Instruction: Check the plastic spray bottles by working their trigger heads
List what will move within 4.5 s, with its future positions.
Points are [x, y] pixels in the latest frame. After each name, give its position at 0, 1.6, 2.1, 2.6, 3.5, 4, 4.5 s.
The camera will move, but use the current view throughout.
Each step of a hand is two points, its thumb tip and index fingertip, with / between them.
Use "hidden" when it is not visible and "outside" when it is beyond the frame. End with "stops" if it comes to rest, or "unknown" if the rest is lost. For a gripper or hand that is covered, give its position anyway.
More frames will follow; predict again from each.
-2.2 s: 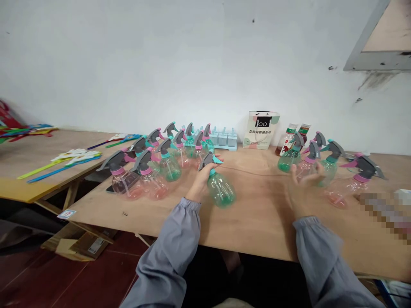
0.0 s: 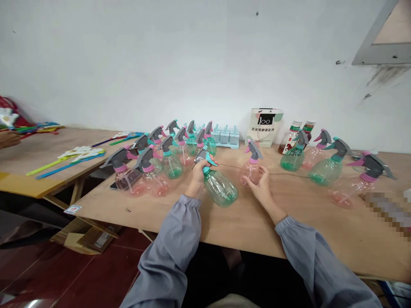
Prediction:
green spray bottle: [218, 182] [192, 164] stops
pink spray bottle: [252, 169] [246, 173] [233, 182] [230, 190] [228, 188] [229, 188] [227, 185]
green spray bottle: [293, 156] [293, 156] [293, 156] [293, 154] [254, 171] stops
left hand: [210, 163]/[212, 162] [231, 168]/[210, 148] [237, 166]/[232, 161] [223, 169]/[226, 161] [217, 169]/[219, 164] [217, 168]/[217, 166] [218, 167]/[218, 168]
right hand: [244, 177]/[258, 166] [238, 183]/[254, 166] [243, 186]/[254, 167] [284, 154]/[307, 150] [250, 178]/[266, 165] [248, 180]/[263, 166] [248, 180]/[262, 167]

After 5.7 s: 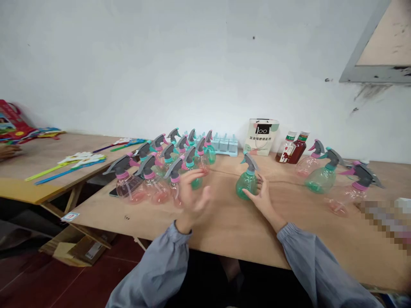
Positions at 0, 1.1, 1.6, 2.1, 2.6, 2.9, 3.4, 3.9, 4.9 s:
green spray bottle: [247, 181] [236, 192] [234, 195] [237, 195] [235, 193] [236, 197] [230, 188] [228, 169] [226, 151]
pink spray bottle: [347, 196] [331, 193] [271, 178] [271, 180] [271, 180] [270, 180] [270, 180] [271, 181] [267, 181]
left hand: [207, 183]/[198, 173] [229, 173]/[231, 162] [228, 176]/[229, 170] [224, 175]/[225, 167] [222, 173]/[223, 163] [224, 175]/[225, 165] [229, 173]/[229, 166] unknown
right hand: [243, 190]/[256, 175] [321, 181]/[327, 183] [270, 173]/[272, 173] [275, 177]/[274, 172] [278, 177]/[274, 172] [278, 177]/[274, 172] [276, 176]/[273, 172] [275, 177]/[273, 172] [269, 178]/[269, 173]

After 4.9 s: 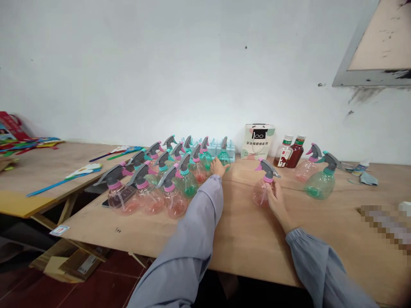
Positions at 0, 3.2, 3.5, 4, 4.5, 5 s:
pink spray bottle: [264, 187] [216, 209] [211, 198] [213, 183] [215, 175] [216, 169]
green spray bottle: [321, 181] [321, 178] [322, 177] [300, 180] [274, 181] [259, 186]
left hand: [228, 166]/[217, 158] [224, 187]/[229, 183] [218, 180]/[222, 175] unknown
right hand: [266, 184]/[266, 178] [305, 183]/[333, 182] [306, 182]/[334, 182] [287, 182]/[311, 181] [263, 188]/[280, 179] [251, 195]/[266, 181]

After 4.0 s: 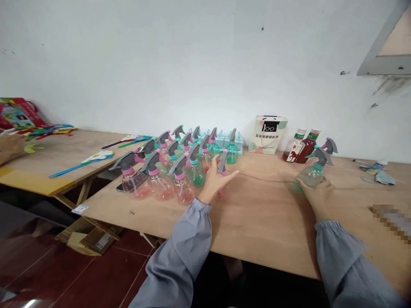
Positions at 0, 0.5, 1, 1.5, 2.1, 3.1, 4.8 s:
pink spray bottle: [226, 172] [226, 165] [227, 160] [225, 154] stops
green spray bottle: [311, 175] [284, 174] [269, 179] [256, 183] [245, 187] [240, 195] [225, 181]
right hand: [297, 176]/[324, 176] [273, 181]/[290, 173] [259, 187]/[275, 174] [253, 191]/[261, 175] [252, 200]/[260, 180] [290, 174]/[290, 174] unknown

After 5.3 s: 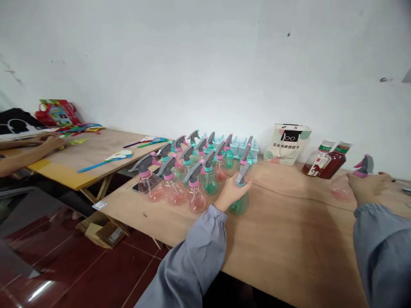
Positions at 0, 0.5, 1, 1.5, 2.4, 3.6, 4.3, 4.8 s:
pink spray bottle: [348, 183] [331, 193] [303, 208] [295, 204] [294, 219] [305, 217] [349, 211] [353, 193]

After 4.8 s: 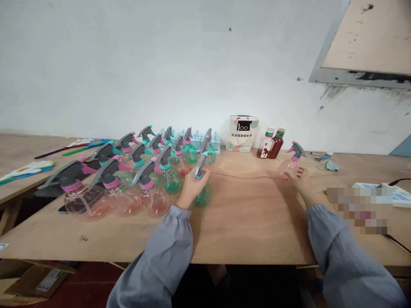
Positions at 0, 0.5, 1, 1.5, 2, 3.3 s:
pink spray bottle: [204, 153] [204, 153] [204, 153] [203, 161] [204, 180] [207, 181]
green spray bottle: [202, 187] [205, 188] [233, 192] [244, 191] [243, 199] [242, 205]
left hand: [207, 172]/[206, 173] [216, 177]/[210, 173] [242, 203]/[233, 178] [211, 161]/[197, 150] [214, 187]/[203, 174] [216, 188]/[207, 173]
right hand: [283, 171]/[296, 167] [280, 162]/[296, 160] [227, 179]/[229, 162] [248, 171]/[246, 167] [251, 175]/[250, 169] [247, 180]/[246, 174]

